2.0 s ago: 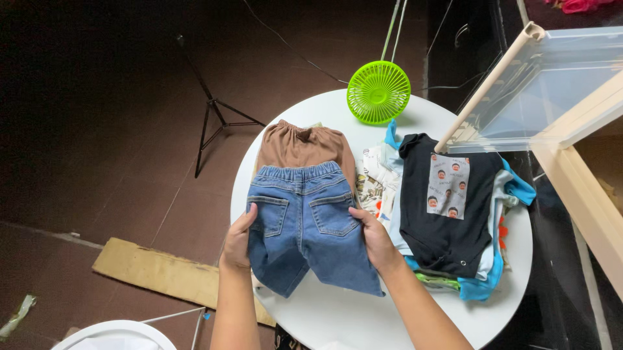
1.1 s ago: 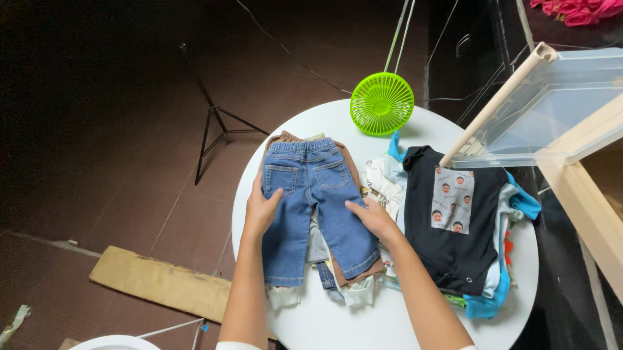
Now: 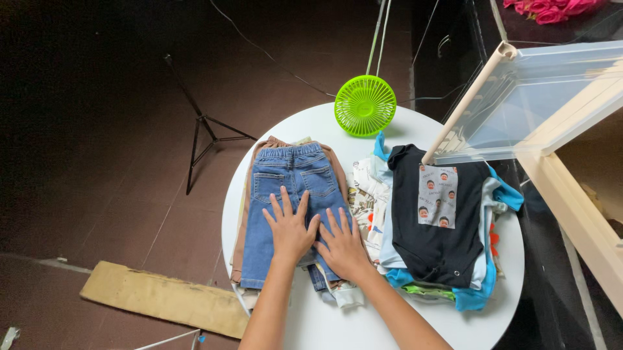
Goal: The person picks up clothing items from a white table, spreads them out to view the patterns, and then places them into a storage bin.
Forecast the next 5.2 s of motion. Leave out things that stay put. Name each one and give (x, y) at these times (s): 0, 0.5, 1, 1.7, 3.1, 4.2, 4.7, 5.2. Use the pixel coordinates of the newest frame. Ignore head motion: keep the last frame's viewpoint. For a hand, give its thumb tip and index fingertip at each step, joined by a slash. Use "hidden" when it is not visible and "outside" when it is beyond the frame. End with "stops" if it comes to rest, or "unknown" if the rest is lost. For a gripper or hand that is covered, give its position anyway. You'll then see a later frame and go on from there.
blue denim baby jeans: (290, 202) (292, 204) (306, 201) stops
small white shirt: hidden hidden outside (611, 206) (478, 227) (458, 219) (424, 237) (464, 231)
left hand: (317, 216)/(306, 192) (317, 215)/(312, 192) (515, 236)/(532, 227) (566, 220)/(557, 185) (417, 175)/(421, 183) (407, 170)/(413, 171) (444, 207)/(446, 208) (414, 213)/(403, 210)
right hand: (316, 246)/(319, 220) (332, 245)/(332, 231) outside outside (584, 226)/(572, 208) (543, 213)/(530, 215) (441, 242)/(467, 199) (531, 219)/(516, 215)

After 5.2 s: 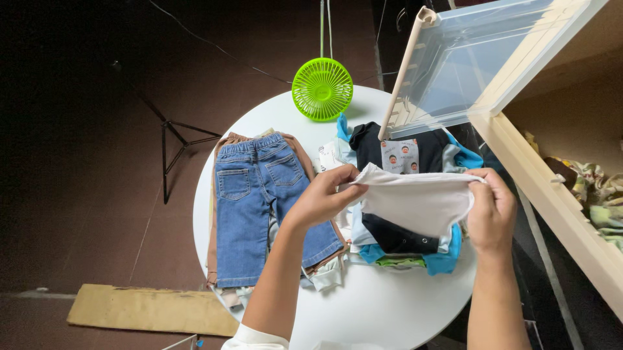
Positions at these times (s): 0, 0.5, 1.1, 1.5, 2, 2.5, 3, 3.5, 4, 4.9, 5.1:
small white shirt: (417, 202) (380, 229) (409, 236) (392, 223) (417, 222) (409, 194) (404, 177) (417, 174) (410, 171) stops
animal-print pants with brown cuffs: (584, 179) (584, 179) (584, 179) (584, 179) (584, 179) (584, 179) (584, 179) (584, 179) (584, 179) (515, 170) (480, 164)
left hand: (368, 191)/(359, 190) (375, 221)/(377, 206) (371, 234)/(372, 229) (356, 190)/(364, 190) (389, 223)/(404, 201) (380, 168)/(381, 154) (376, 164)/(382, 141) (399, 181)/(415, 169) (506, 200)/(535, 187) (521, 195)/(515, 167) (482, 184)/(480, 168)
right hand: (474, 182)/(462, 180) (389, 211)/(389, 202) (440, 199)/(419, 198) (435, 209)/(433, 210) (458, 200)/(469, 203) (442, 170)/(449, 164) (420, 170)/(425, 159) (437, 197)/(437, 184) (601, 211)/outside (584, 182)/(567, 177) (550, 192)/(547, 156)

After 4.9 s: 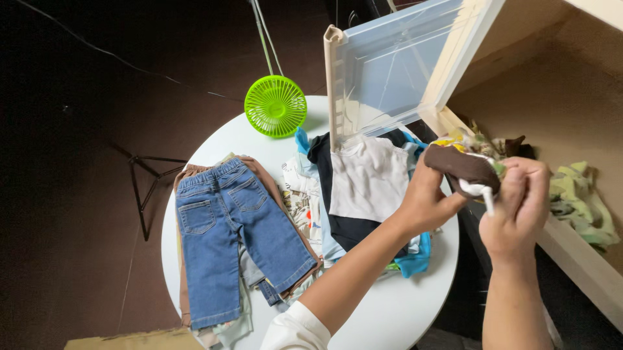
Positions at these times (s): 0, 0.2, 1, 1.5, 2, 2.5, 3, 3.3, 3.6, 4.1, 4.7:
animal-print pants with brown cuffs: (467, 165) (436, 162) (363, 201) (355, 221) (314, 226) (253, 246) (251, 249) (253, 216) (254, 216) (250, 215) (238, 219)
left hand: (470, 191)/(460, 165) (435, 184)/(431, 168) (309, 179)/(322, 157) (275, 182)/(296, 179) (257, 213)/(290, 201) (195, 225)/(208, 212) (197, 238)/(203, 228) (214, 197)/(199, 188) (211, 205)/(209, 200) (199, 195)/(197, 187) (214, 260)/(206, 254)
right hand: (518, 175)/(506, 170) (478, 193)/(477, 156) (418, 214)/(402, 212) (413, 213)/(407, 205) (361, 228)/(342, 226) (304, 210)/(290, 200) (288, 221)/(274, 206) (277, 181)/(277, 173) (283, 184)/(283, 179) (269, 172)/(274, 155) (280, 260)/(285, 255)

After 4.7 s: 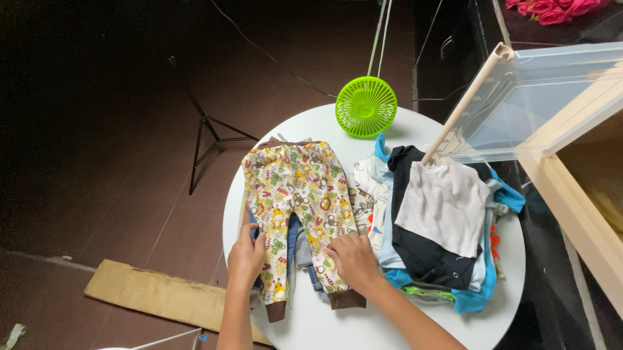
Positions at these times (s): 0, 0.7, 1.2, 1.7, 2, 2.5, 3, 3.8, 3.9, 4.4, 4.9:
light green animal-print T-shirt: hidden hidden hidden hidden hidden outside outside (563, 224) (541, 223) (487, 230) (452, 240)
left hand: (264, 233)/(256, 225) (256, 231)/(250, 216) (290, 231)/(281, 208) (290, 235)/(276, 209) (316, 221)/(306, 200) (531, 249)/(545, 240) (572, 234)/(577, 219) (472, 201)/(463, 199) (460, 193)/(450, 193) (423, 212)/(415, 215) (410, 207)/(432, 196)
right hand: (327, 253)/(333, 250) (315, 255)/(320, 253) (323, 247)/(329, 225) (355, 242)/(347, 227) (364, 234)/(357, 224) outside outside (548, 206)/(590, 193) (531, 208)/(571, 192) (529, 216)/(537, 194) (487, 231)/(507, 230)

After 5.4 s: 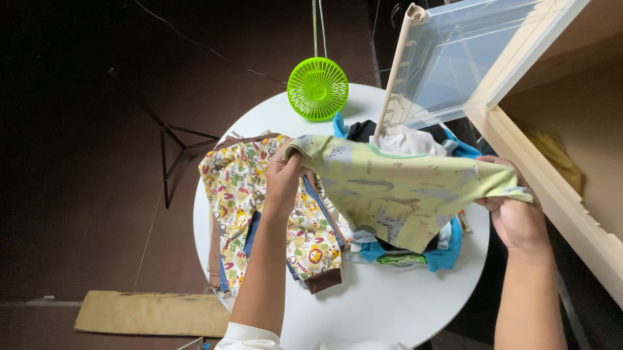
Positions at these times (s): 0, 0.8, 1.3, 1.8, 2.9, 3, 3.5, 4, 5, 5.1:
light green animal-print T-shirt: (399, 190) (405, 204) (393, 190) stops
mustard yellow skirt: (555, 160) (555, 160) (555, 160) (555, 160) (536, 144) (537, 146) (510, 174) (391, 220) (320, 241) (313, 239)
left hand: (303, 150)/(312, 143) (335, 152)/(346, 134) (338, 156)/(333, 129) (385, 176)/(381, 157) (417, 160)/(418, 139) (432, 167)/(436, 149) (432, 160)/(435, 146) (380, 215)/(383, 176) (293, 235)/(303, 224) (287, 237)/(293, 220)
right hand: (495, 177)/(484, 165) (477, 158)/(466, 149) (426, 152)/(427, 141) (393, 189)/(403, 163) (551, 168)/(557, 168) (552, 166)/(555, 169) (560, 162)/(548, 151) (428, 197)/(409, 204) (334, 210)/(330, 205) (333, 206)/(328, 202)

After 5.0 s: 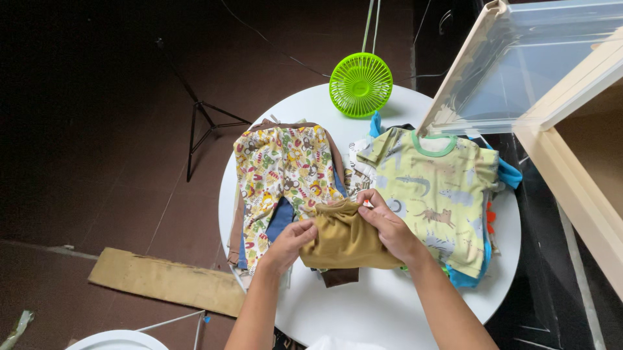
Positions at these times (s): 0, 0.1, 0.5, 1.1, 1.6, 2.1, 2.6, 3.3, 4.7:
light green animal-print T-shirt: (430, 196) (430, 196) (430, 196) (430, 196) (430, 196) (430, 196) (428, 209) (359, 218) (273, 160)
mustard yellow skirt: (346, 238) (340, 234) (291, 206) (290, 191) (282, 181) (269, 179) (269, 179) (269, 179) hidden
stack of baby tops with black onesie: (458, 276) (458, 276) (458, 276) (458, 276) (458, 276) (458, 276) (423, 279) (360, 313) (274, 226)
left hand: (316, 228)/(325, 219) (310, 228)/(317, 213) (265, 181)/(258, 165) (277, 195)/(252, 176) (267, 182)/(245, 162) (364, 188)/(341, 166) (397, 186)/(375, 181) (320, 206)/(320, 187) (250, 161)/(221, 142)
right hand: (364, 209)/(359, 204) (363, 205)/(358, 201) (330, 168)/(329, 161) (313, 213)/(332, 189) (305, 209)/(319, 185) (470, 192)/(488, 191) (452, 207)/(443, 209) (391, 221)/(381, 208) (314, 183)/(314, 174)

